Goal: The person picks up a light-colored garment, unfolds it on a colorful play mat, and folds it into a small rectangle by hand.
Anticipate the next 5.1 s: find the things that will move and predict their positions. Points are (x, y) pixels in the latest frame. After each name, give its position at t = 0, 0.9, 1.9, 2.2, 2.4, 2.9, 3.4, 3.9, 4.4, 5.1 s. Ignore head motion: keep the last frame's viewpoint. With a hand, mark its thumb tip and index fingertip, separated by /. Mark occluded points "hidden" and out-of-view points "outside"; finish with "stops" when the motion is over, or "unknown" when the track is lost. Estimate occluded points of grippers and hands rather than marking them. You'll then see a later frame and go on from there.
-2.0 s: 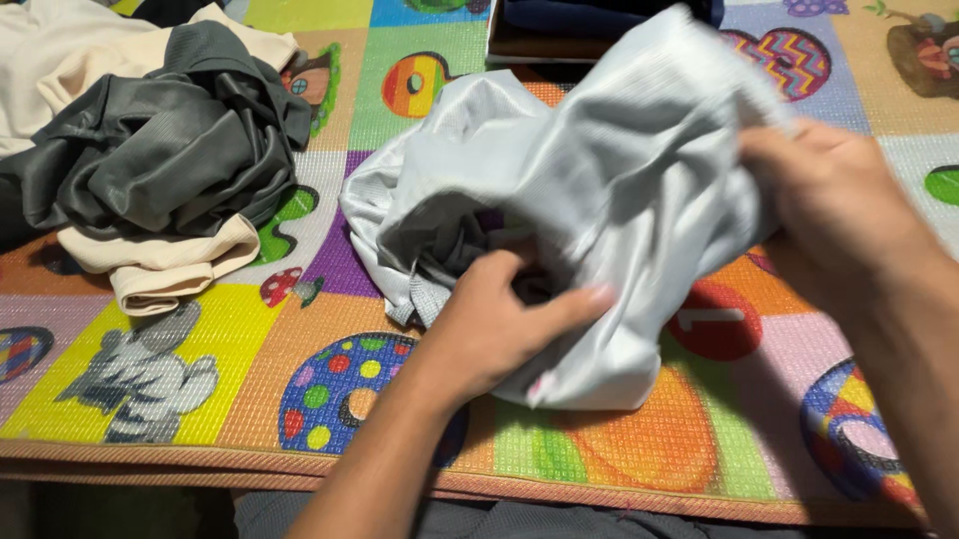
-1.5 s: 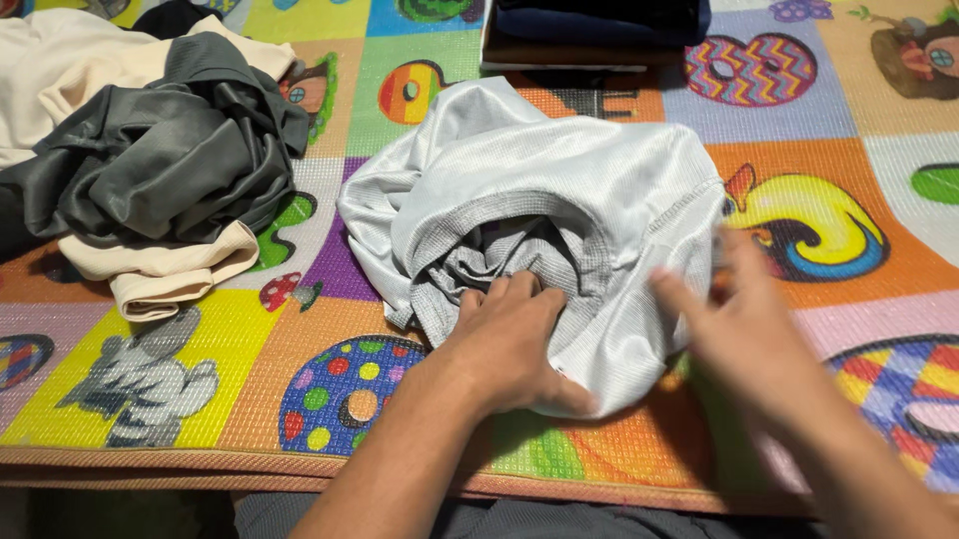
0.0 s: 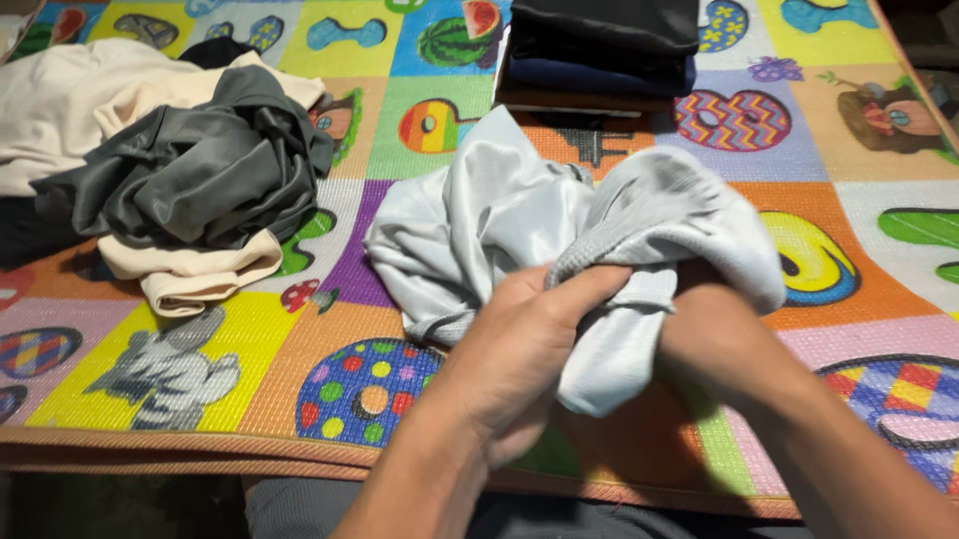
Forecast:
light gray shiny T-shirt: (562, 247) (559, 269) (528, 267) (546, 274) (561, 276) (571, 272) (566, 282) (530, 261) (542, 281) (548, 243)
left hand: (626, 262)/(659, 266) (682, 346)/(674, 339) (405, 216)/(468, 221) (404, 236)/(440, 237) (519, 253)/(530, 252) (556, 236)/(548, 222) (486, 204)/(481, 231) (316, 215)/(342, 211) (461, 219)/(498, 228) (315, 173)/(385, 174)
right hand: (617, 310)/(598, 293) (607, 213)/(578, 201) (662, 215)/(629, 215) (692, 252)/(688, 255) (678, 242)/(647, 264) (698, 280)/(673, 283) (606, 255)/(572, 267) (665, 294)/(695, 266) (569, 248)/(588, 225) (745, 237)/(733, 241)

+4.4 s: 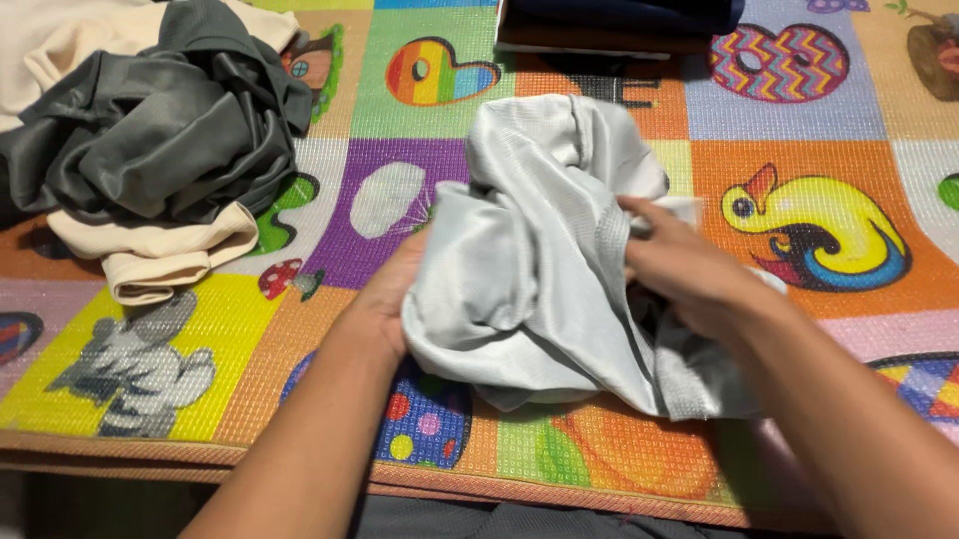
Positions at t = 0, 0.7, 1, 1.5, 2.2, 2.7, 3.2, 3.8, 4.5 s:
light gray shiny T-shirt: (554, 269) (563, 228) (604, 262) (547, 239) (562, 285) (554, 281) (569, 221) (641, 244) (608, 154)
left hand: (463, 200)/(505, 208) (288, 150)/(373, 147) (512, 245)/(534, 247) (264, 165)/(303, 138) (437, 209)/(491, 201) (282, 142)/(369, 145) (84, 90)/(143, 88) (356, 309)/(344, 241) (190, 25)/(272, 34)
right hand: (587, 234)/(607, 203) (790, 222)/(771, 224) (675, 145)/(710, 104) (805, 244)/(785, 240) (625, 256)/(640, 269) (765, 257)/(807, 224) (950, 96)/outside (945, 103)/(935, 107) outside

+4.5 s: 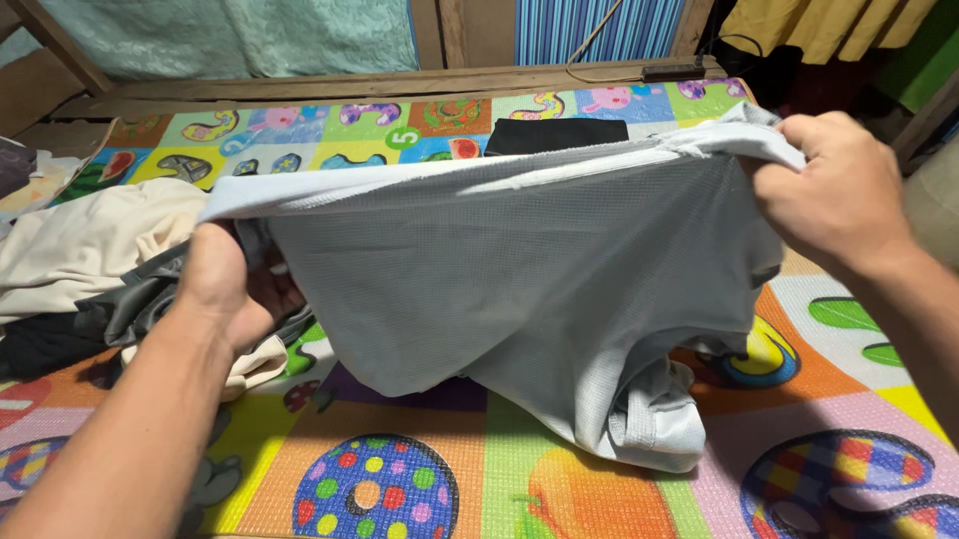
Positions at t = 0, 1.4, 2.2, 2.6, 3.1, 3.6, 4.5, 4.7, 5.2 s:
light gray shiny T-shirt: (524, 269) (531, 390) (561, 418) (541, 400) (521, 352) (515, 358) (514, 330) (516, 329) (511, 311)
left hand: (247, 199)/(299, 202) (415, 366)/(424, 347) (438, 356)/(443, 354) (342, 346)/(352, 339) (318, 239)/(305, 256) (403, 326)/(368, 294) (396, 284)/(359, 254) (397, 278)/(360, 247) (396, 294)/(370, 264)
right hand: (761, 167)/(762, 147) (604, 363)/(600, 361) (611, 328)/(610, 367) (669, 306)/(679, 293) (640, 252)/(649, 246) (576, 319)/(600, 285) (576, 283)/(598, 246) (579, 278)/(598, 240) (565, 304)/(592, 265)

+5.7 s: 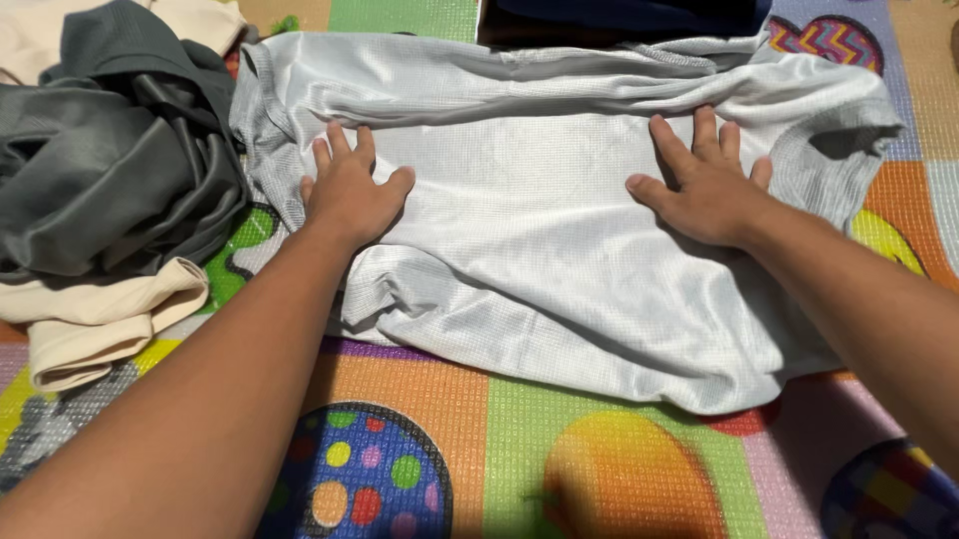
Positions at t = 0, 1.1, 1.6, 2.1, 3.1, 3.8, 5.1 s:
light gray shiny T-shirt: (554, 210) (580, 199) (584, 236) (592, 242) (565, 246) (564, 249) (545, 246)
left hand: (407, 178)/(359, 130) (385, 296)/(368, 303) (325, 263)/(347, 292) (412, 298)/(421, 297) (249, 317)/(245, 341) (268, 343)/(244, 319) (241, 318)/(217, 328)
right hand: (631, 187)/(655, 122) (680, 304)/(692, 264) (673, 332)/(685, 334) (662, 357)/(675, 355) (658, 358)/(677, 361) (661, 353)/(681, 352) (659, 345)/(681, 361)

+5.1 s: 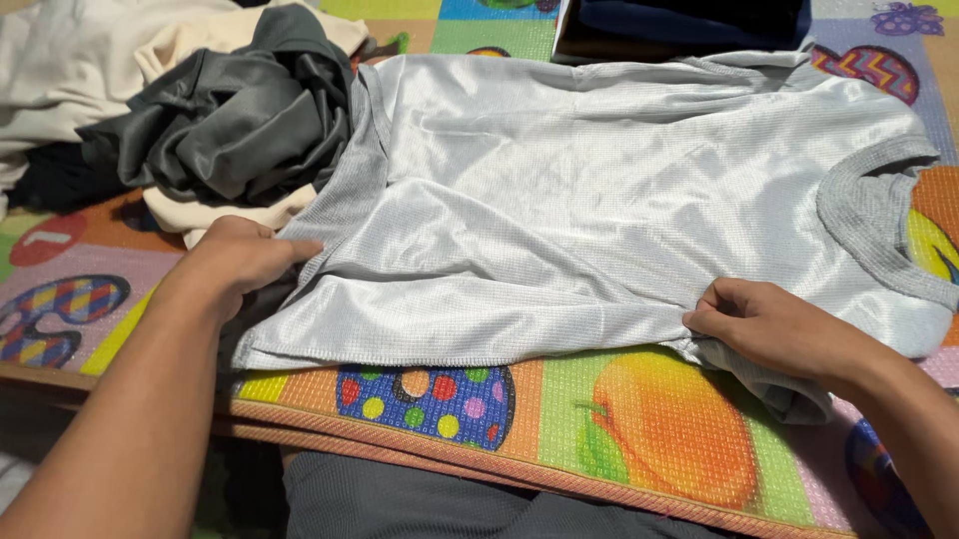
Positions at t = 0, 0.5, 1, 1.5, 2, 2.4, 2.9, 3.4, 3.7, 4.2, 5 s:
light gray shiny T-shirt: (584, 217) (586, 225) (590, 220) (586, 225) (576, 225) (571, 230) (565, 223) (565, 226) (560, 219) (566, 229) (571, 225)
left hand: (316, 256)/(291, 267) (265, 276)/(257, 251) (400, 248)/(377, 254) (303, 216)/(301, 237) (354, 217)/(339, 222) (377, 210)/(339, 172) (394, 213)/(341, 199) (395, 214)/(338, 203) (391, 219)/(350, 150) (397, 225)/(351, 162) (364, 196)/(323, 161)
right hand: (683, 316)/(705, 336) (685, 319)/(700, 336) (684, 320)/(701, 339) (685, 318)/(701, 336) (683, 316)/(700, 346) (677, 259)/(696, 240) (637, 260)/(665, 221) (633, 229)/(677, 214) (671, 158)/(723, 136) (671, 195)/(726, 144) (672, 202)/(721, 154)

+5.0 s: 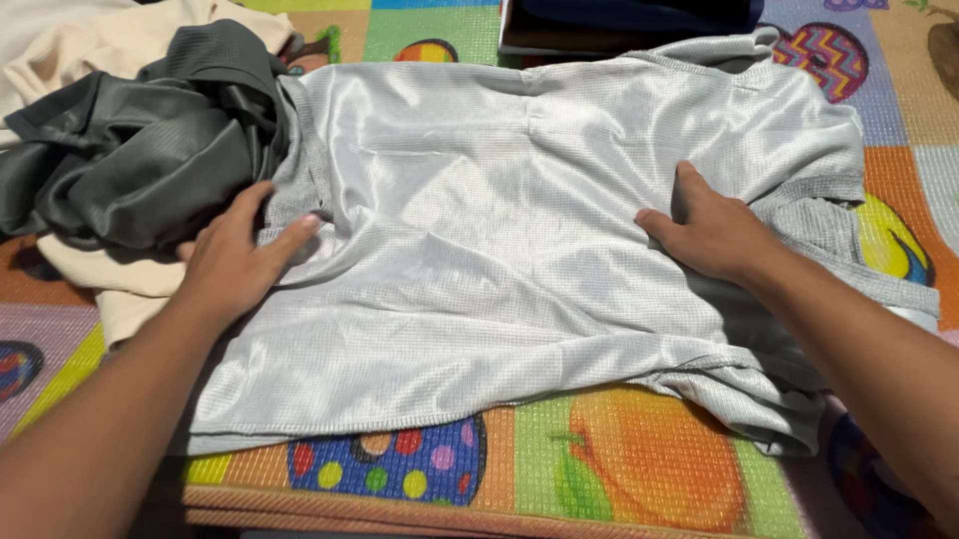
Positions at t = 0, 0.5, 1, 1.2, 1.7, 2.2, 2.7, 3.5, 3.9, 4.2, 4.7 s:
light gray shiny T-shirt: (539, 247) (536, 268) (542, 256) (538, 260) (533, 248) (530, 243) (521, 243) (525, 246) (534, 252) (532, 248) (559, 246)
dark gray garment: (153, 147) (135, 166) (115, 164) (115, 164) (128, 160) (147, 150) (136, 169) stops
left hand: (312, 230)/(262, 189) (237, 244)/(199, 226) (245, 217)/(236, 209) (314, 214)/(281, 225) (242, 214)/(235, 216) (318, 175)/(293, 173) (306, 188)/(248, 170) (266, 175)/(251, 167) (408, 275)/(373, 229) (412, 280)/(387, 255) (413, 278)/(387, 253)
right hand: (642, 217)/(689, 162) (647, 270)/(672, 230) (654, 270)/(677, 236) (653, 279)/(670, 248) (641, 303)/(672, 251) (635, 298)/(665, 250) (635, 295)/(664, 249) (632, 277)/(657, 229) (823, 256)/(841, 230) (822, 264)/(822, 275) (928, 251)/(928, 256)

